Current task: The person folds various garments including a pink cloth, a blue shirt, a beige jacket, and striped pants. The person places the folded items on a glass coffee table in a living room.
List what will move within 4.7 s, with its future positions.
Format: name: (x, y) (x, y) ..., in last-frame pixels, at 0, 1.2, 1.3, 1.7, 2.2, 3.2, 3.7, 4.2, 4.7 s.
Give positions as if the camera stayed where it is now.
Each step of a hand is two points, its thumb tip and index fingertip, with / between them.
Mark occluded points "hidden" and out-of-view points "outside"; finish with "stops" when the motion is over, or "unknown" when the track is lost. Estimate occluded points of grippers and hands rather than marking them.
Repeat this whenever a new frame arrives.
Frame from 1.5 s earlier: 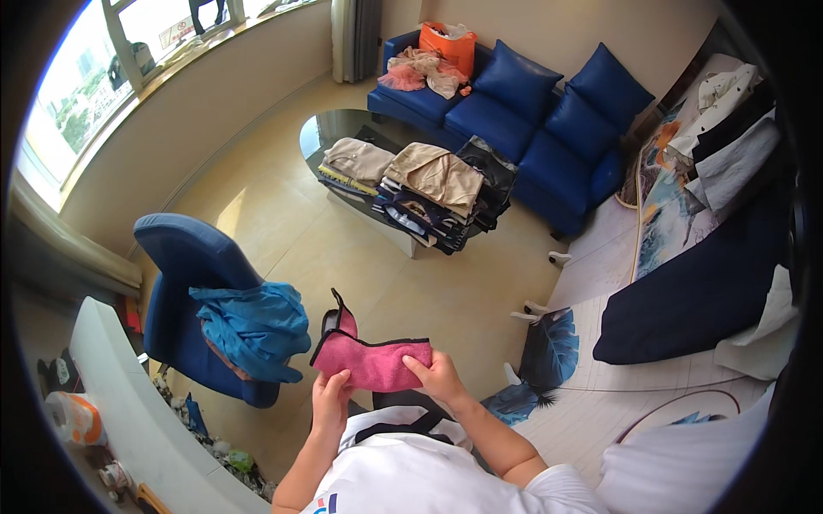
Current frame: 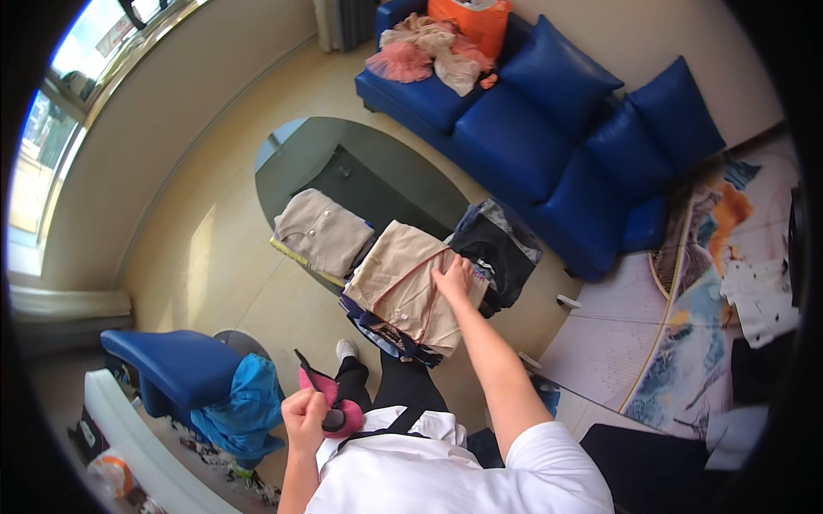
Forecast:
pink cloth with black trim: (332, 405) (283, 488) (285, 488) (309, 502) outside outside outside outside (327, 510)
beige zip jacket with purple print: (411, 283) (316, 499) (320, 495) (269, 496) (317, 500) outside outside outside outside
left hand: (320, 397)/(319, 414) (336, 474)/(331, 466) (327, 470)/(324, 464) (309, 492)/(311, 491) outside (304, 486)/(310, 482) (303, 486)/(309, 477) (310, 488)/(316, 480) (332, 496)/(331, 483)
right hand: (435, 270)/(458, 258) (354, 482)/(346, 482) (354, 483)/(346, 482) (336, 459)/(338, 446) (329, 395)/(326, 387) (336, 464)/(332, 457) (335, 491)/(332, 480) (341, 492)/(339, 482) (336, 485)/(334, 481)

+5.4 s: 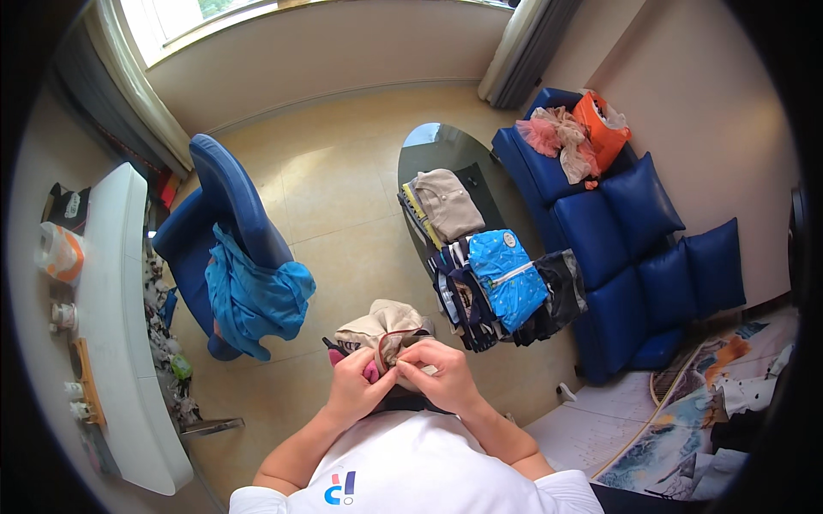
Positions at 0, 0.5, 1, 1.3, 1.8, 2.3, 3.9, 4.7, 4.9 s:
pink cloth with black trim: (356, 365) (361, 380) (327, 402) (316, 413) (342, 407) (389, 369) (339, 220) (416, 258) (418, 259)
beige zip jacket with purple print: (386, 335) (380, 354) (388, 368) (383, 364) (315, 352) (349, 344) (266, 189) stops
left hand: (399, 371)/(389, 363) (391, 382)/(386, 377) (357, 409)/(358, 402) (341, 411)/(345, 403) (307, 376)/(312, 371) (343, 357)/(334, 342) (356, 196)/(354, 199) (436, 273)/(434, 271) (435, 275)/(438, 271)
right hand: (403, 365)/(403, 360) (406, 351)/(406, 348) (447, 330)/(448, 331) (437, 308)/(440, 310) (365, 290)/(365, 298) (387, 347)/(367, 348) (419, 297)/(426, 294) (490, 316)/(503, 306) (507, 303)/(509, 301)

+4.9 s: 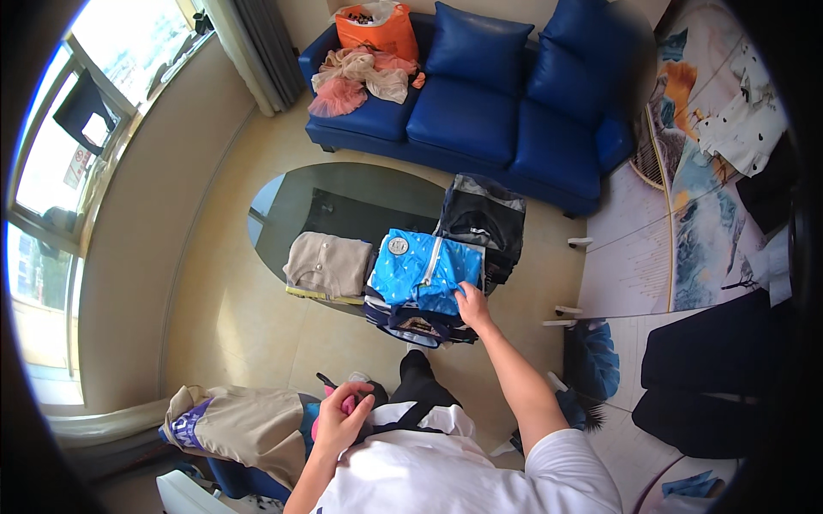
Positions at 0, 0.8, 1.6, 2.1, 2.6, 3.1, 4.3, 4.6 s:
pink cloth with black trim: (345, 406) (281, 401) (256, 403) (282, 446) (270, 419) (269, 416) (261, 406) (259, 403)
blue patterned zip jacket: (427, 271) (318, 381) (324, 406) (331, 407) (318, 399) (319, 400) (310, 388) (307, 389)
left hand: (369, 401)/(368, 392) (294, 390)/(290, 379) (287, 424)/(285, 401) (300, 409)/(303, 398) (310, 420)/(312, 415) stops
right hand: (455, 293)/(455, 288) (310, 435)/(333, 437) (291, 443)/(315, 444) (301, 432)/(324, 431) (305, 419)/(312, 414) (311, 416)/(313, 409) (325, 409)/(334, 406) (319, 405)/(328, 407)

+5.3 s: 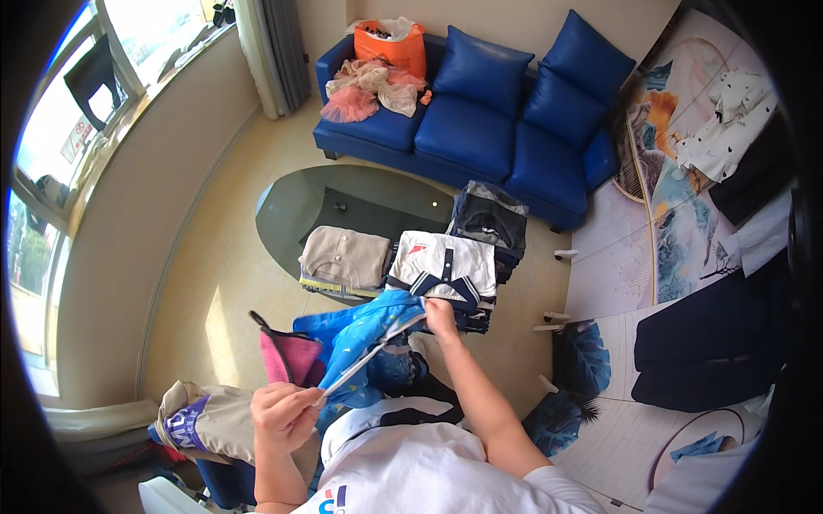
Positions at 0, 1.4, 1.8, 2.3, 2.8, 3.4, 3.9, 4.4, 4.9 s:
pink cloth with black trim: (289, 357) (256, 377) (331, 368) (310, 382) (240, 413) (267, 392) (246, 410) (252, 432) (248, 478)
blue patterned zip jacket: (360, 343) (361, 301) (393, 300) (369, 315) (337, 337) (329, 372) (315, 384) (312, 401) (293, 386)
left hand: (321, 400)/(322, 394) (299, 364)/(293, 347) (392, 370)/(381, 370) (370, 385)/(364, 386) (226, 399)/(231, 405) (312, 429)/(306, 428) (272, 437)/(271, 437) outside (256, 465)/(231, 458)
right hand: (418, 297)/(417, 307) (385, 276)/(376, 278) (486, 254)/(458, 249) (371, 343)/(380, 358) (465, 293)/(465, 303) (370, 395)/(351, 390) (378, 400)/(373, 399) (373, 352)/(365, 344) (303, 286)/(297, 298)

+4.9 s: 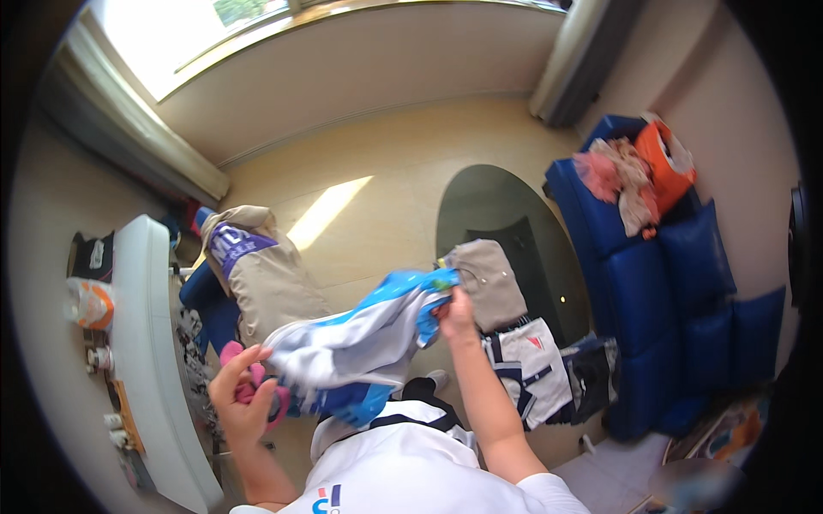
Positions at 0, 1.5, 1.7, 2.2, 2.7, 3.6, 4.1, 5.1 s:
pink cloth with black trim: (251, 383) (364, 168) (408, 134) (472, 117) (469, 123) (401, 132) (412, 161) (396, 180)
blue patterned zip jacket: (360, 344) (244, 265) stops
taupe buttoned cardigan: (486, 281) (486, 281) (490, 279) (522, 234) (507, 120) (339, 141) (327, 143) (310, 140)
left hand: (271, 382)/(256, 355) (363, 170)/(364, 162) (410, 163)/(417, 156) (455, 137)/(467, 138) (414, 118)/(419, 141) (345, 137)/(354, 145) (367, 152)/(369, 164) (355, 158)/(353, 173)
right hand: (450, 282)/(435, 285) (462, 309)/(459, 311) (464, 296)/(462, 298) (499, 271)/(499, 273) (407, 123)/(417, 127) (342, 141)/(348, 148) (359, 156)/(361, 162) (347, 162)/(347, 172)

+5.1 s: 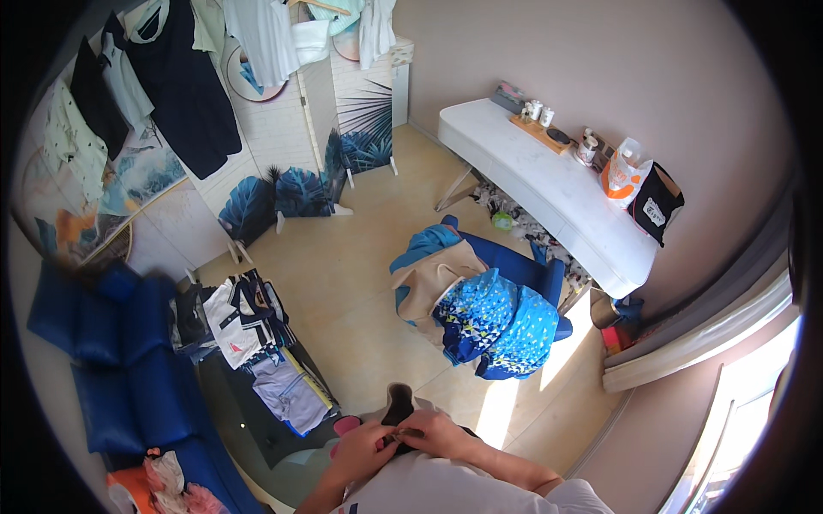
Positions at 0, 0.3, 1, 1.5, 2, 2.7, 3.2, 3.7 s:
left hand: (398, 444)/(395, 431) (398, 445)/(396, 433) (401, 448)/(396, 435) (400, 456)/(394, 443) (398, 452)/(389, 445) (395, 446)/(396, 441) (394, 453)/(394, 444) (382, 438)/(379, 431)
right hand: (403, 438)/(399, 428) (404, 438)/(402, 430) (401, 441)/(399, 429) (404, 450)/(391, 434) (402, 444)/(399, 436) (407, 444)/(399, 439) (406, 445)/(402, 445) (395, 437)/(390, 432)

